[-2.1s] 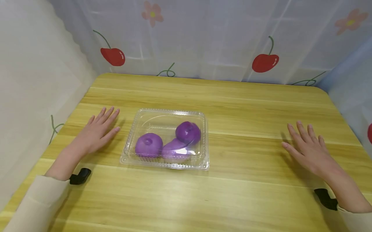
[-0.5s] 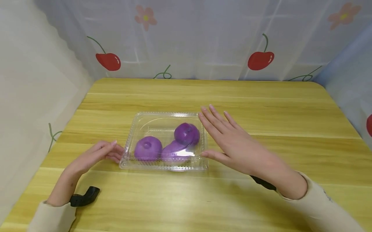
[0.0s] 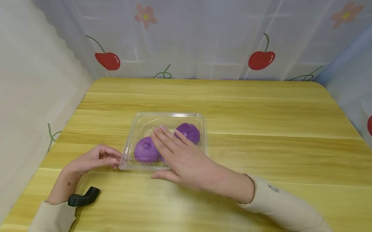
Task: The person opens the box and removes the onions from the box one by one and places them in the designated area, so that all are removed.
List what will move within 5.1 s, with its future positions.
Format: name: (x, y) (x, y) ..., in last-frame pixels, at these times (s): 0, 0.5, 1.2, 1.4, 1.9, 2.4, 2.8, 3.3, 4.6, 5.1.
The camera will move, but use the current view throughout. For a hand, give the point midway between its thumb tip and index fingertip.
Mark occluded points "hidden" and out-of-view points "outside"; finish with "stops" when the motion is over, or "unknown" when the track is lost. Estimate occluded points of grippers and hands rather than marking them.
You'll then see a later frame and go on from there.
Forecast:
left hand: (121, 161) (124, 168) stops
right hand: (153, 155) (130, 158) (125, 156) (126, 156) (125, 154) (125, 155) (125, 157) (130, 152) (126, 153) (128, 154)

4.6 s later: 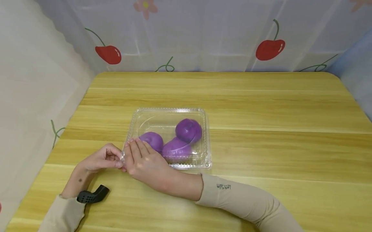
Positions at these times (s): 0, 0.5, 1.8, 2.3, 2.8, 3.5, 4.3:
left hand: (124, 165) (125, 166) (125, 167) (125, 166) (125, 166) (125, 167) (145, 177)
right hand: (128, 152) (129, 152) (169, 156) (195, 158) (201, 163) (200, 161) (199, 159)

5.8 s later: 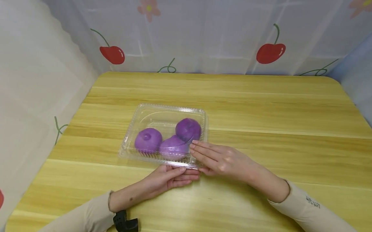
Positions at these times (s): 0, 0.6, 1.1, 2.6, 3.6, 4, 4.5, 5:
clear plastic clamshell box: (166, 135) (166, 135) (166, 135) (165, 133) (166, 133) (163, 130) (165, 129) (163, 125)
left hand: (192, 170) (195, 169) (201, 169) (202, 168) stops
right hand: (196, 160) (196, 160) (195, 160) (197, 158) (197, 156) (198, 143) (204, 112) (206, 89)

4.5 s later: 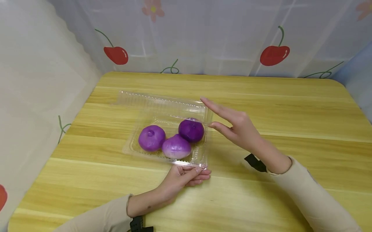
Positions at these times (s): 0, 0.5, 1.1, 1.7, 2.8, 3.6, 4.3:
clear plastic clamshell box: (168, 130) (167, 126) (168, 121) (169, 127) stops
left hand: (206, 169) (206, 168) (207, 168) (206, 167) (200, 183) (131, 109) (138, 118)
right hand: (207, 113) (210, 91) (208, 97) (206, 105) (212, 109) (210, 117) (189, 124)

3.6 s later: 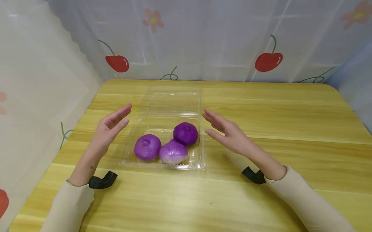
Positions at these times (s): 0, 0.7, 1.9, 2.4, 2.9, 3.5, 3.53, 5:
left hand: (132, 114) (138, 123) stops
right hand: (207, 120) (187, 127) (181, 136) (179, 137) (178, 137) (180, 135) (180, 135) (183, 130)

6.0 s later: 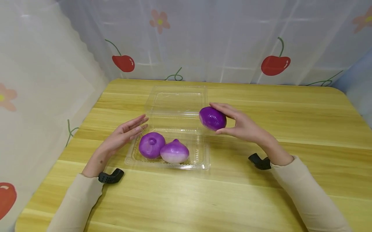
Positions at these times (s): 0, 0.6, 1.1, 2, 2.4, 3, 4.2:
dark purple onion: (213, 119) (236, 115) (244, 112) stops
right hand: (215, 120) (236, 116) (242, 113) (244, 113) (244, 110) (214, 114) (173, 147)

